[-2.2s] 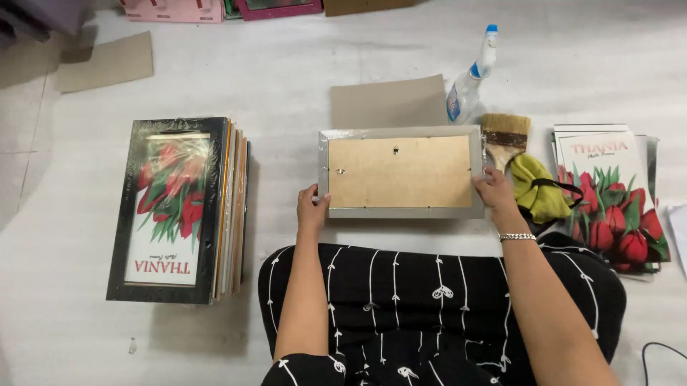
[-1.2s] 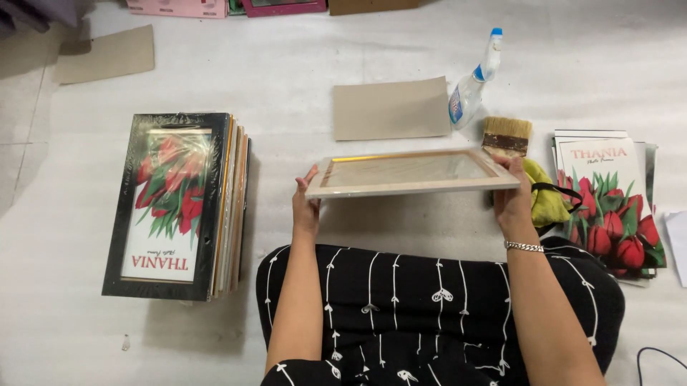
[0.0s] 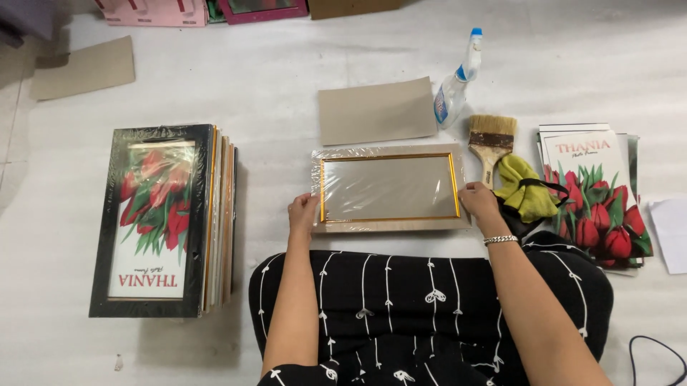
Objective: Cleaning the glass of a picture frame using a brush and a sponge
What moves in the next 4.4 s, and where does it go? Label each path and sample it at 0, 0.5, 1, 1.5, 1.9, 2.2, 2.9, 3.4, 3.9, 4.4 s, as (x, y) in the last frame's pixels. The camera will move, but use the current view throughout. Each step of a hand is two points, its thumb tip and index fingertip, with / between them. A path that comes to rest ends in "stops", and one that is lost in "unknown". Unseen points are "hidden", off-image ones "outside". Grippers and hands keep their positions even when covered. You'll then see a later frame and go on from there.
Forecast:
wide paintbrush: (491, 148) (491, 148) (491, 148) (491, 148) (512, 159) (494, 168) (464, 141) (464, 142) (433, 198) (338, 174)
left hand: (319, 195)/(311, 194) (325, 202)/(313, 202) (328, 207)/(307, 200) (327, 203)/(309, 201) (322, 203)/(306, 200) (323, 203)/(307, 201) (321, 201)/(308, 200) (319, 201)/(310, 201) (306, 194)/(303, 194) (293, 194)/(299, 195)
right hand: (459, 192)/(467, 188) (453, 195)/(466, 187) (449, 196)/(462, 184) (479, 183)/(500, 174) (529, 146)/(553, 136) (481, 174)/(489, 156) (453, 141)/(458, 121) (450, 143)/(455, 120) (429, 205)/(429, 190) (323, 180)/(329, 159)

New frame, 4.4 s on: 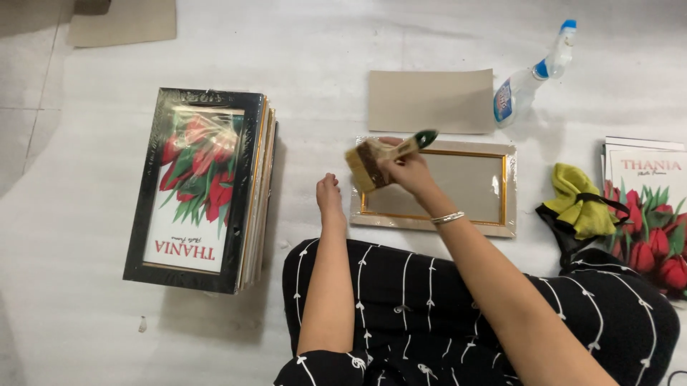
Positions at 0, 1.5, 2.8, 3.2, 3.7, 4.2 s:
wide paintbrush: (384, 159) (485, 143) (384, 167) (490, 171) (392, 180) (508, 189)
right hand: (369, 163)/(376, 142) (473, 151)/(483, 127) (377, 161)/(391, 153) (491, 172)/(496, 157) (386, 182)/(392, 165) (504, 195)/(511, 176)

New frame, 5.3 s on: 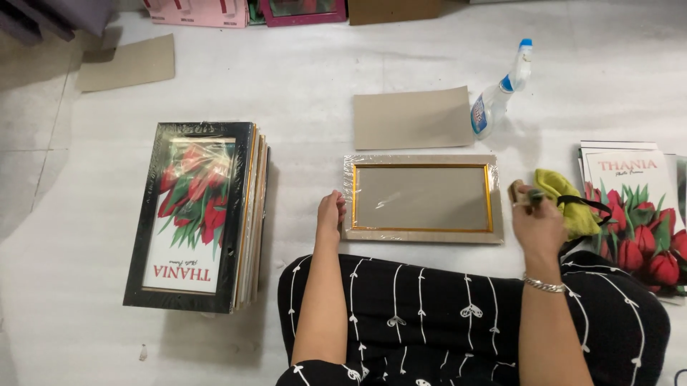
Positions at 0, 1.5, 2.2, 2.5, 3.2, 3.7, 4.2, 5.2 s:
wide paintbrush: (525, 195) (487, 189) (469, 152) (416, 192) (387, 204) (375, 203) (372, 178) (447, 156)
left hand: (334, 192)/(340, 195) (333, 190)/(338, 193) (333, 190)/(339, 193) (334, 189)/(338, 192) (334, 190)/(339, 193) (327, 189)/(334, 192) (317, 188)/(326, 189) (331, 192)/(335, 195)
right hand: (512, 204)/(515, 191) (490, 188)/(489, 179) (464, 155)/(468, 144) (416, 190)/(413, 180) (386, 202)/(384, 197) (371, 201)/(378, 203) (374, 179)/(375, 174) (446, 155)/(452, 146)

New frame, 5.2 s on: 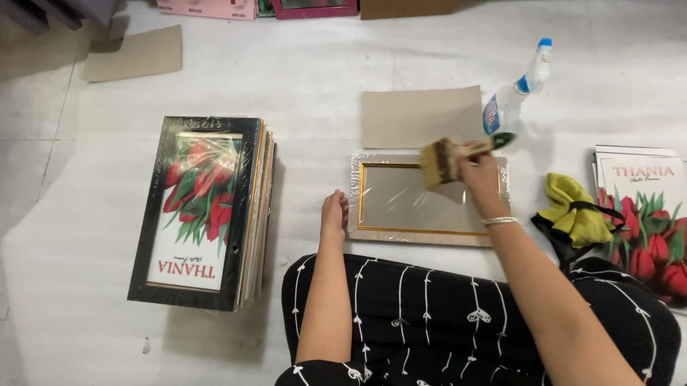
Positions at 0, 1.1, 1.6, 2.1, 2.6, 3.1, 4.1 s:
wide paintbrush: (458, 157) (370, 192) (530, 200) (372, 219) (468, 237) (472, 238) (522, 185)
left hand: (339, 190)/(343, 193) (326, 191)/(332, 194) (328, 193)/(333, 196) (325, 198)/(328, 200) (319, 211)/(323, 208) (314, 203)/(324, 203) (322, 201)/(329, 202)
right hand: (457, 155)/(464, 146) (364, 191)/(370, 180) (521, 197)/(528, 188) (363, 216)/(364, 205) (456, 220)/(457, 205) (443, 215)/(447, 204) (504, 183)/(516, 173)

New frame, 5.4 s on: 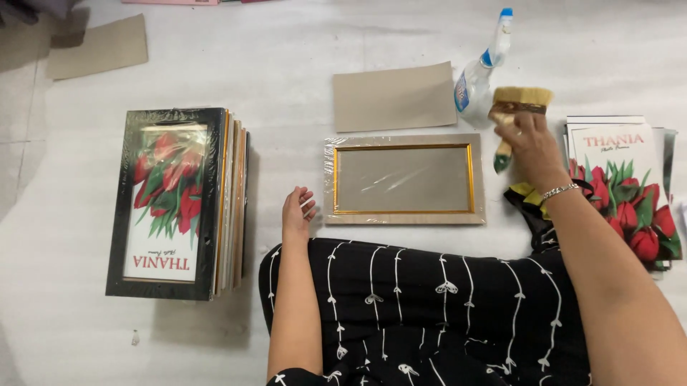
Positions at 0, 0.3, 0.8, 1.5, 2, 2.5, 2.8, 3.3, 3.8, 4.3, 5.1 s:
wide paintbrush: (516, 118) (509, 137) (503, 143) stops
glass cleaner spray bottle: (478, 73) (478, 73) (479, 74) (517, 200) (446, 201) (489, 85) (492, 74) stops
yellow sponge cloth with black trim: (530, 198) (530, 198) (530, 198) (530, 198) (530, 198) (530, 198) (530, 198) (530, 198) (543, 181) (397, 200) (422, 200)
right hand: (518, 140)/(496, 122) (515, 178)/(497, 152) (481, 57)/(501, 43) (478, 184)/(503, 187) (403, 177)/(411, 184) (489, 73)/(513, 45) (492, 59)/(519, 37) (504, 82)/(541, 48) (547, 184)/(557, 170) (425, 194)/(405, 182) (455, 209)/(433, 197)

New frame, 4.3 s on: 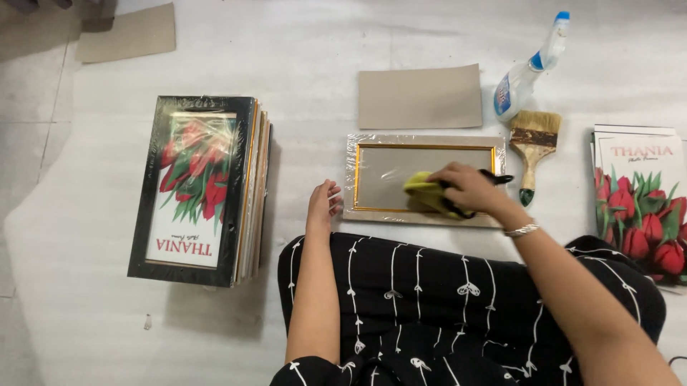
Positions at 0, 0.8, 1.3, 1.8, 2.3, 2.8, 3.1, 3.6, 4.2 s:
yellow sponge cloth with black trim: (433, 193) (448, 196) (356, 187) (469, 162) (355, 152) (480, 152) (441, 146) (365, 183) (470, 165)
right hand: (451, 192)/(430, 180) (478, 209)/(456, 197) (354, 201)/(346, 188) (475, 177)/(477, 157) (355, 174)/(347, 157) (481, 173)/(487, 154) (427, 169)/(442, 147) (381, 200)/(363, 191) (459, 184)/(469, 163)

